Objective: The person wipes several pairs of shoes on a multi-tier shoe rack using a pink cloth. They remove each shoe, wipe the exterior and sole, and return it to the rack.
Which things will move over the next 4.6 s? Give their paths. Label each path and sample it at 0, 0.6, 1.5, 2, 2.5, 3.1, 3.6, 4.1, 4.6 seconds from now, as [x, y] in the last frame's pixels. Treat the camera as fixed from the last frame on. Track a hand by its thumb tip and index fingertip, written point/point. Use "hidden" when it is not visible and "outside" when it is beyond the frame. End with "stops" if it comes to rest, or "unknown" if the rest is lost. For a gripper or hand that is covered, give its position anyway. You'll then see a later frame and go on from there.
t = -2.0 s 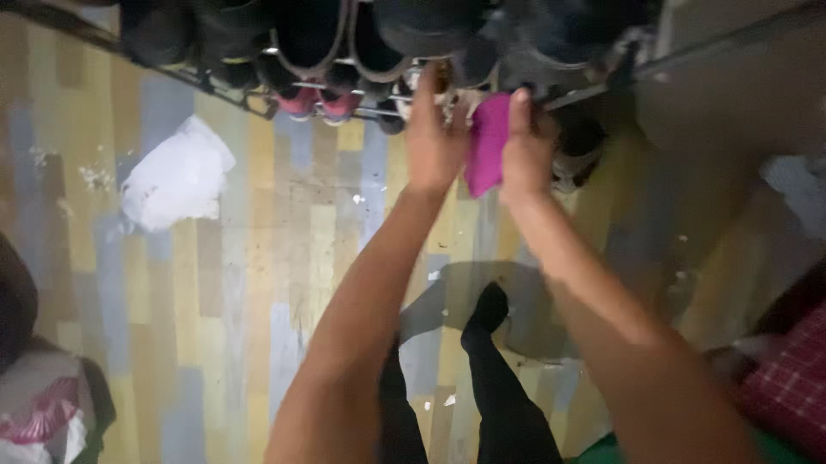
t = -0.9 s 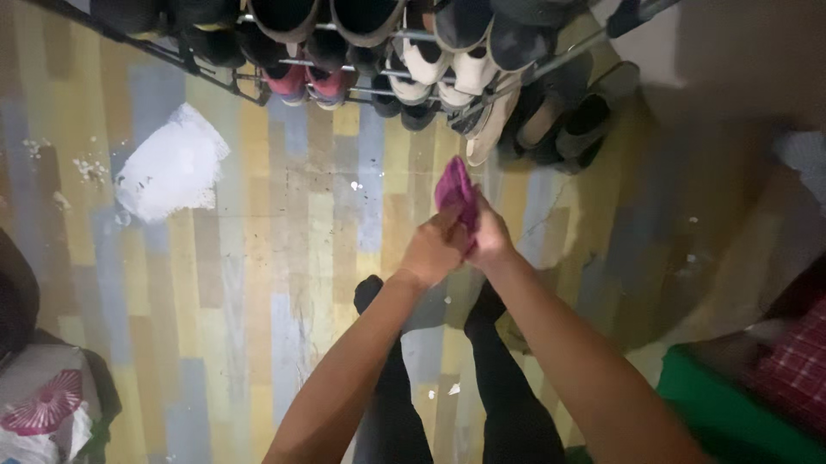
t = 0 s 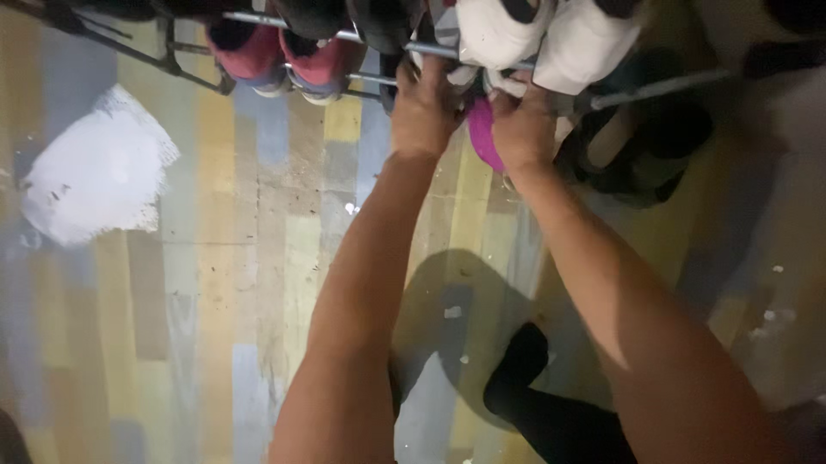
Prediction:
pink cloth: [483, 133] [477, 150] [409, 220] [349, 58] [272, 50] [463, 131] [398, 87] [409, 185] hidden
white sneaker with grey trim: [439, 64] [423, 25] [423, 25] [423, 25] [423, 25] [394, 25] outside outside outside
white sneaker with grey trim: [508, 80] [497, 44] [497, 44] [497, 44] [497, 44] [471, 43] [416, 20] [419, 1] [419, 1]
pink sneaker: [245, 49] [245, 49] [245, 49] outside outside outside stops
pink sneaker: [320, 59] [320, 59] [320, 59] outside outside outside stops
left hand: [457, 108]/[436, 50] [426, 139]/[396, 88] [263, 246]/[240, 214] [267, 10]/outside outside [414, 72]/outside [341, 40]/[331, 8] [341, 169]/[322, 127] unknown
right hand: [491, 95]/[519, 70] [492, 111]/[529, 73] [380, 180]/[389, 125] [331, 29]/outside [258, 10]/outside [453, 87]/[489, 26] [401, 43]/[417, 21] [405, 152]/[410, 125] unknown

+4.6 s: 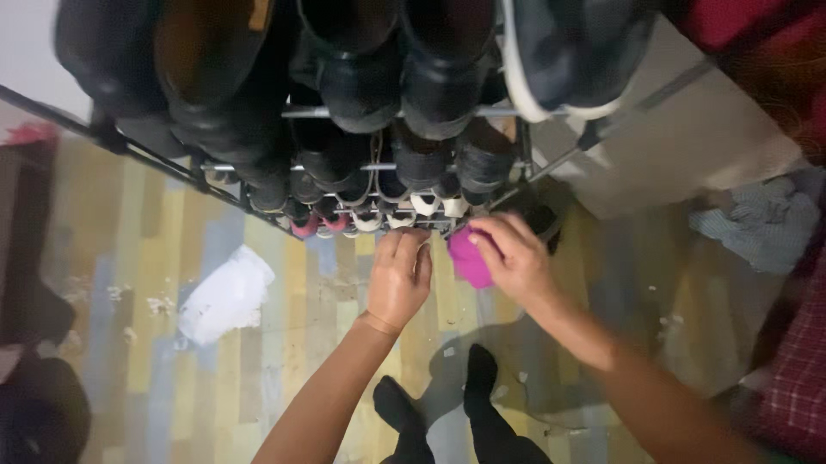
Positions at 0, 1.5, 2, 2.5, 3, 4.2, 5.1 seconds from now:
pink cloth: [470, 258] [484, 328] [422, 328] [413, 276] [418, 231] [412, 241] [406, 117]
navy sneaker with white stripes: [542, 58] [349, 235] [382, 270] [403, 219] [406, 209] [399, 204] [399, 204]
navy sneaker with white stripes: [609, 54] [422, 167] [417, 260] [430, 221] [432, 209] [421, 205] [421, 205]
black leather loafer: [354, 58] [354, 58] hidden hidden hidden hidden outside
black leather loafer: [445, 62] [445, 62] hidden hidden hidden hidden outside
left hand: [424, 248]/[425, 232] [449, 362]/[423, 346] [405, 329]/[403, 316] [406, 265]/[411, 254] [414, 225]/[413, 212] [408, 237]/[409, 215] [348, 89]/[339, 33]
right hand: [472, 237]/[475, 220] [492, 295]/[488, 279] [431, 309]/[431, 299] [423, 259]/[426, 253] [427, 219]/[427, 212] [421, 233]/[419, 217] [387, 88]/[398, 26]

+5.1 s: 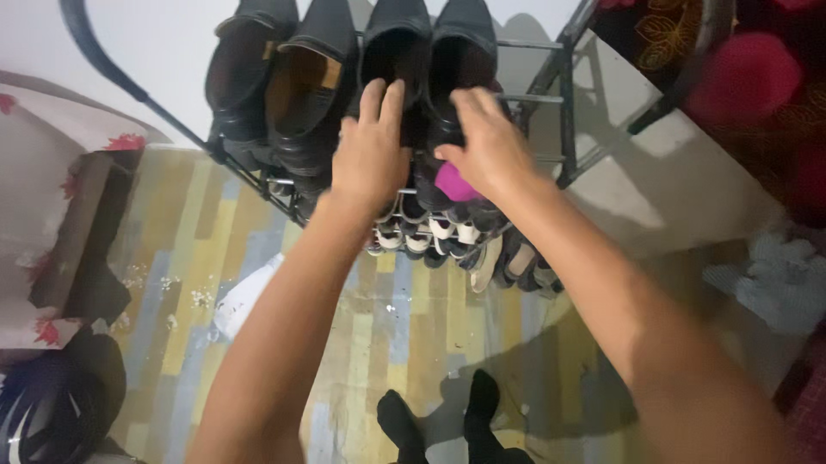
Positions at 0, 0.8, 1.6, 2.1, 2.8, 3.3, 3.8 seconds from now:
pink cloth: [456, 182] [386, 199] [321, 199] [354, 237] [444, 377] [496, 372] [573, 294]
black loafer with tan lining: [248, 71] [231, 79] [207, 93] [231, 121] hidden hidden hidden
black loafer with tan lining: [314, 80] [314, 80] [274, 96] [311, 126] hidden hidden hidden
black leather loafer: [394, 64] [394, 96] [394, 96] [394, 96] hidden hidden hidden
black leather loafer: [462, 64] [450, 100] [450, 100] [450, 100] hidden hidden hidden
left hand: [396, 148]/[392, 95] [293, 117]/[282, 84] [231, 164]/[229, 130] [323, 224]/[318, 212] [436, 375]/[438, 363] [512, 410]/[513, 383] [425, 300]/[424, 292]
right hand: [437, 151]/[454, 90] [374, 172]/[372, 131] [298, 176]/[294, 145] [351, 210]/[353, 191] [459, 383]/[459, 375] [522, 358]/[494, 360] [615, 287]/[581, 275]

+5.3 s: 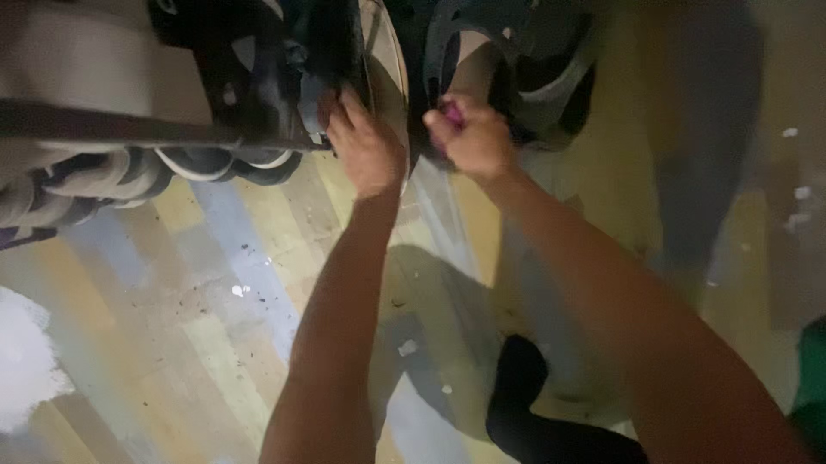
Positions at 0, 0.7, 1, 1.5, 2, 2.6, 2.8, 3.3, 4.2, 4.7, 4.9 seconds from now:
pink cloth: [450, 116] [423, 185] [484, 218] [482, 455] hidden outside outside hidden hidden hidden hidden
stack of grey and beige insoles: [385, 84] [382, 108] [445, 141] [365, 178] hidden hidden hidden hidden hidden hidden hidden
grey cloth: [316, 101] [320, 102] [341, 136] [200, 246] hidden hidden hidden hidden hidden hidden hidden
left hand: [378, 111]/[338, 80] [367, 105]/[335, 99] [398, 173]/[358, 153] [419, 421]/[334, 298] unknown
right hand: [432, 118]/[446, 100] [405, 130]/[412, 87] [478, 167]/[470, 173] [365, 309]/[348, 274] unknown

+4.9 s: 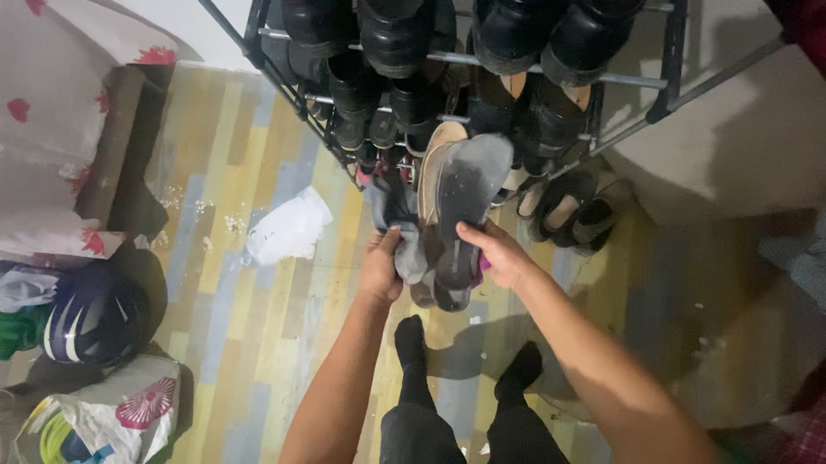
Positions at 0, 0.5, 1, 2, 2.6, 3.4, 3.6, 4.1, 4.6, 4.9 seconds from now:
pink cloth: [484, 262] [485, 270] [473, 220] [480, 211] [497, 235] [493, 205] [496, 231] [538, 243] [519, 248] [515, 254]
stack of grey and beige insoles: [461, 217] [446, 224] [434, 220] [450, 225] [459, 237] [461, 214] [460, 224] [506, 223] [482, 242] [480, 247]
grey cloth: [400, 226] [404, 237] [405, 246] [400, 219] [406, 229] [417, 211] [416, 218] [378, 232] [396, 197] [379, 187]
left hand: [398, 230]/[402, 220] [424, 250]/[428, 246] [413, 224]/[426, 227] [415, 216]/[439, 219] [419, 228]/[444, 231] [435, 200]/[441, 208] [430, 205]/[432, 215] [347, 204]/[382, 207] [369, 212]/[367, 188] [366, 200]/[358, 171]
right hand: [460, 225]/[451, 217] [453, 232]/[459, 210] [440, 219]/[460, 201] [451, 199]/[463, 183] [467, 211]/[476, 208] [463, 188]/[476, 165] [459, 210]/[464, 194] [519, 203]/[514, 199] [486, 222]/[497, 216] [481, 228]/[493, 221]

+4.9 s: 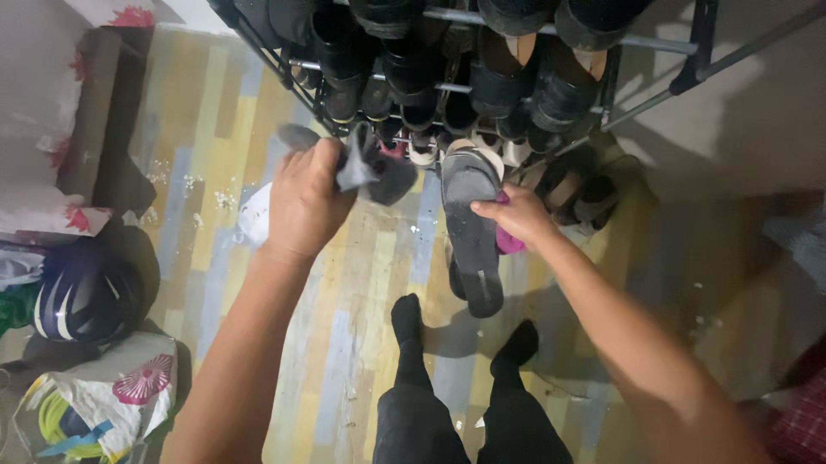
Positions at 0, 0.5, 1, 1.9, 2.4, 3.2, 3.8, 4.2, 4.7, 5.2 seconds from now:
pink cloth: [508, 233] hidden hidden [474, 278] [472, 292] [490, 275] [505, 271] [511, 249] [492, 247] [510, 256]
stack of grey and beige insoles: [472, 227] [415, 304] [423, 297] [436, 290] [439, 302] [458, 265] [466, 258] [471, 241] [448, 205] [475, 207]
grey cloth: [368, 165] [371, 174] [432, 222] [455, 223] [441, 253] [418, 249] [441, 254] hidden hidden hidden
left hand: [353, 180]/[344, 149] [288, 129]/[252, 86] [399, 210]/[369, 174] [445, 256]/[442, 240] [436, 272]/[427, 257] [420, 259]/[421, 251] [463, 262]/[464, 248] [471, 229]/[451, 213] [449, 195]/[445, 185] [470, 238]/[470, 207]
right hand: [474, 207]/[486, 199] [447, 215]/[440, 219] [458, 204]/[443, 204] [455, 234]/[455, 232] [450, 254]/[449, 258] [465, 238]/[465, 238] [474, 236]/[481, 223] [477, 218]/[478, 213] [455, 217]/[456, 210] [486, 209]/[488, 188]

